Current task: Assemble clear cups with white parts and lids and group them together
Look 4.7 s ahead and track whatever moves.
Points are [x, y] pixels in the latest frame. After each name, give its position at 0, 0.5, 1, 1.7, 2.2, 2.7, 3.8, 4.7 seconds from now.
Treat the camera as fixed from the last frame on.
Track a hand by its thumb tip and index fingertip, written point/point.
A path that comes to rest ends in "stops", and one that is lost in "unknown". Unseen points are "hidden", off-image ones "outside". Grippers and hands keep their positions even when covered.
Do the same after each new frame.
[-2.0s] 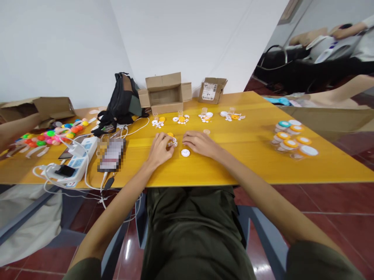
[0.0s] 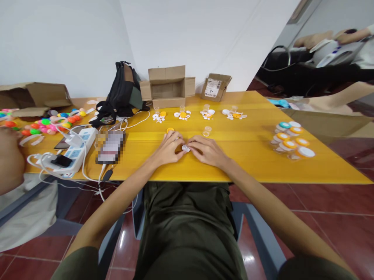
orange round plastic cap: [170, 130] [170, 130] [170, 130] [170, 130] [170, 130] [170, 130] [184, 130] [198, 137]
left hand: [185, 151]/[185, 149] [186, 151]/[184, 149] [186, 151]/[184, 148] [186, 151]/[186, 150] [186, 150]/[187, 150] [186, 151]/[186, 150] [184, 134]/[184, 127] [187, 150]/[187, 147]
right hand: [189, 148]/[183, 150] [191, 149]/[182, 151] [192, 149]/[182, 151] [192, 149]/[184, 150] [192, 149]/[183, 151] [192, 149]/[183, 150] [189, 131]/[187, 132] [193, 140]/[198, 138]

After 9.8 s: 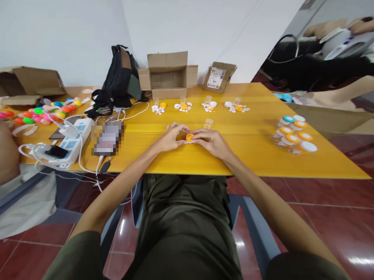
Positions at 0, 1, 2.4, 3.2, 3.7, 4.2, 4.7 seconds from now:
white round plastic base: [188, 141] [189, 139] [191, 133] stops
orange round plastic cap: [189, 137] [189, 136] [193, 133] stops
left hand: [188, 143]/[189, 134] [188, 141]/[188, 135] [194, 138]/[191, 131] [194, 137]/[191, 131] [193, 135]/[192, 129] [191, 131]/[190, 128] [193, 134]/[190, 127]
right hand: [190, 140]/[187, 143] [191, 140]/[188, 144] [193, 137]/[193, 142] [191, 138]/[192, 137] [190, 136]/[189, 129] stops

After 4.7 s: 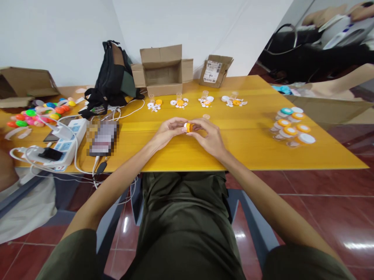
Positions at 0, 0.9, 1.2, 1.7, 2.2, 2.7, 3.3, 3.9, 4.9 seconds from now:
white round plastic base: [186, 128] [187, 138] [187, 136] [187, 138] [187, 134] [186, 132] [184, 128] [184, 131] [183, 137]
orange round plastic cap: [189, 128] [188, 136] [188, 134] [188, 135] [189, 134] [188, 131] [186, 128] [187, 132] [183, 135]
left hand: [189, 131]/[187, 124] [189, 142]/[183, 135] [189, 140]/[184, 132] [190, 142]/[185, 134] [191, 139]/[186, 132] [189, 135]/[187, 131] [188, 132]/[184, 126] [188, 136]/[184, 127] [170, 129]/[172, 123]
right hand: [186, 132]/[185, 126] [185, 140]/[181, 135] [186, 139]/[181, 134] [186, 139]/[182, 135] [187, 139]/[188, 135] [185, 137]/[186, 133] [182, 131]/[184, 129] [178, 131]/[186, 134] [177, 131]/[184, 133]

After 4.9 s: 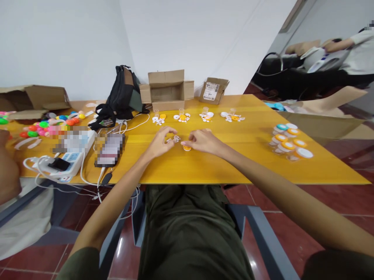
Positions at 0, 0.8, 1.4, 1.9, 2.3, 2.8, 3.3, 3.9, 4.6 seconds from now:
small white plastic insert: [176, 139] [176, 137] [175, 133] [174, 134] [175, 133] [175, 134] [175, 134] [173, 134] [169, 132]
left hand: [174, 141]/[177, 136] [173, 138]/[168, 138] [176, 134]/[172, 132] [175, 134]/[172, 132] [177, 136]/[173, 133] [178, 135]/[173, 132] [179, 135]/[174, 133] [179, 135]/[173, 134] [174, 129]/[166, 130]
right hand: [181, 144]/[188, 145] [179, 139]/[178, 141] [178, 137]/[175, 140] [177, 138]/[173, 139] [177, 138]/[174, 139] [176, 138]/[172, 137] [176, 139]/[172, 137] [173, 139]/[172, 137] [178, 139]/[176, 140]

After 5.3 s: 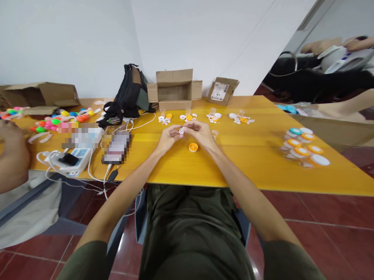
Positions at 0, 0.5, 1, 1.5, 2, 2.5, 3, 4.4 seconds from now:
small white plastic insert: [181, 132] [182, 132] [182, 133] [182, 133] [183, 133] [186, 132] [197, 139] [193, 144]
left hand: [185, 136]/[182, 128] [187, 137]/[183, 130] [189, 138]/[185, 133] [189, 134]/[185, 134] [187, 135]/[184, 135] [188, 136]/[183, 133] [195, 154]/[194, 139] [196, 152]/[196, 144]
right hand: [179, 129]/[182, 129] [181, 131]/[181, 133] [182, 132]/[180, 134] [182, 133]/[181, 133] [179, 132]/[183, 134] [183, 132]/[184, 134] [194, 139]/[192, 140] [193, 144]/[190, 148]

